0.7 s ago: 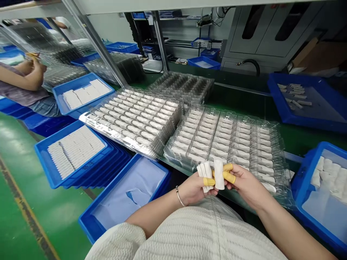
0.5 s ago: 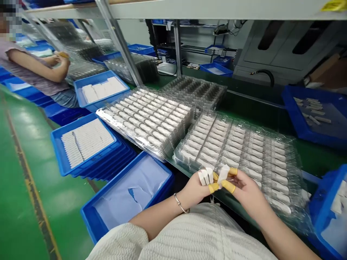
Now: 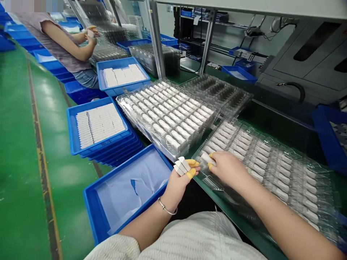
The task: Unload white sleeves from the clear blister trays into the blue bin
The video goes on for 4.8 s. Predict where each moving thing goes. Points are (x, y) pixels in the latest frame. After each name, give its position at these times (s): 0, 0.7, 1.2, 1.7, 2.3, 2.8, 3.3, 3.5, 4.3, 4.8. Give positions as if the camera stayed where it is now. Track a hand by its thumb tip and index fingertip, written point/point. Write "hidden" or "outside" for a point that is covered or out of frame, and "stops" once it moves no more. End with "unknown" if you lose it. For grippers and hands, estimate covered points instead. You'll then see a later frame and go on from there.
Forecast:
white plastic sleeve: hidden hidden (220, 184) (214, 168) (207, 155) (210, 156) stops
white plastic sleeve: hidden hidden hidden hidden hidden (218, 183) (227, 184) (227, 184) (222, 182) (225, 184)
bunch of white plastic sleeves: (182, 167) (201, 180) (202, 181) (199, 174) (190, 168) (209, 184) (208, 188) stops
left hand: (197, 169)/(195, 163) (207, 185)/(210, 179) (220, 188)/(221, 186) (217, 181)/(214, 175) (205, 173)/(204, 166) (221, 192)/(219, 181) (225, 191)/(223, 192) (226, 192)/(224, 193) (217, 189)/(218, 186) (224, 192)/(221, 192)
right hand: (215, 164)/(216, 166) (208, 184)/(200, 174) (222, 169)/(219, 174) (215, 174)/(213, 168) (215, 157)/(213, 160) (215, 188)/(210, 181) (233, 174)/(232, 181) (232, 176)/(229, 176) (225, 184)/(226, 168) (240, 171)/(235, 172)

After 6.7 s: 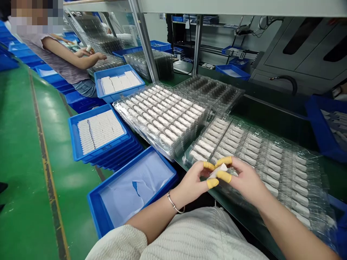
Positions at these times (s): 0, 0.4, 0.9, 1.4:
bunch of white plastic sleeves: (217, 172) (221, 177) (215, 166) (206, 138)
left hand: (219, 183)/(215, 173) (218, 178)/(217, 182) (217, 174)/(217, 177) (203, 171)/(206, 167)
right hand: (216, 171)/(216, 169) (226, 163)/(224, 170) (214, 173)/(213, 169) (213, 140)/(213, 141)

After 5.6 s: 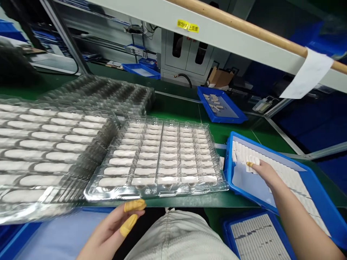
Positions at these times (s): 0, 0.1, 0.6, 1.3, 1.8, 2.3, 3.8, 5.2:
bunch of white plastic sleeves: (253, 165) (244, 160) (168, 213) (172, 208) (173, 207) (167, 202) (164, 195) (138, 192)
left hand: (135, 215)/(141, 206) (151, 214)/(156, 204) (179, 225)/(178, 205) (174, 212)/(168, 212) (174, 212)/(168, 213) (166, 211)/(166, 207) (172, 196)/(177, 181) (157, 192)/(158, 192)
right hand: (247, 162)/(249, 163) (237, 162)/(237, 160) (162, 220)/(158, 213) (173, 208)/(169, 205) (174, 210)/(169, 200) (176, 205)/(167, 210) (167, 191)/(163, 186) (156, 196)/(157, 189)

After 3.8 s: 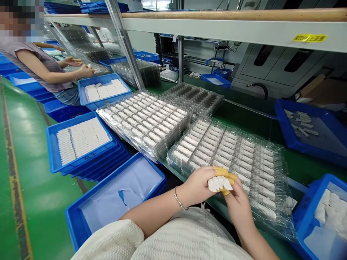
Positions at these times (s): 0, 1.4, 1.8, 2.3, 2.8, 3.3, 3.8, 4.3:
bunch of white plastic sleeves: (220, 184) (203, 169) (178, 157) (169, 151) (170, 151) (172, 152) (172, 154) (179, 156)
white plastic sleeve: hidden (214, 171) (190, 156) (180, 150) (183, 150) (193, 133) (193, 137) (193, 137)
left hand: (231, 188)/(237, 180) (218, 177)/(215, 179) (190, 155)/(191, 159) (180, 148)/(183, 151) (180, 148)/(183, 150) (180, 148)/(183, 148) (177, 152)/(183, 148) (184, 158)/(192, 150)
right hand: (222, 184)/(218, 177) (213, 180)/(212, 177) (192, 170)/(192, 160) (183, 153)/(182, 154) (181, 156)/(183, 155) (199, 136)/(200, 136) (194, 135)/(194, 137) (190, 164)/(189, 167)

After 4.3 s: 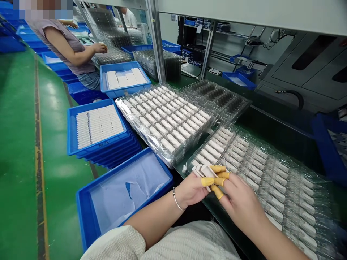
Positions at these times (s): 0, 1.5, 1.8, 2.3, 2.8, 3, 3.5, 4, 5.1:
bunch of white plastic sleeves: (205, 173) (197, 166) (196, 168) (209, 179) (205, 176) (204, 176) (195, 166) (191, 162) (194, 162)
white plastic sleeve: hidden hidden hidden hidden (228, 185) (227, 184) (213, 170) (208, 165) (222, 135)
left hand: (215, 182)/(222, 169) (211, 171)/(212, 162) (205, 169)/(210, 160) (221, 187)/(231, 173) (225, 181)/(223, 179) (224, 180)/(221, 178) (213, 166)/(210, 168) (209, 160)/(206, 163) (209, 162)/(209, 159)
right hand: (219, 187)/(217, 190) (223, 142)/(223, 144) (218, 157)/(217, 160) (221, 196)/(216, 194) (235, 188)/(231, 196) (233, 187)/(228, 189) (223, 196)/(215, 171) (214, 181)/(209, 169) (227, 138)/(228, 139)

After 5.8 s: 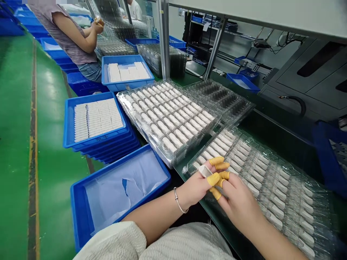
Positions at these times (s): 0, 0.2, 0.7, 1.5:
bunch of white plastic sleeves: (206, 173) (224, 176) (226, 179) (228, 134)
left hand: (220, 177)/(223, 162) (227, 179)/(225, 171) (227, 177)/(222, 177) (218, 172)/(217, 160)
right hand: (215, 189)/(215, 192) (228, 184)/(228, 190) (236, 181)/(228, 183) (232, 139)/(233, 138)

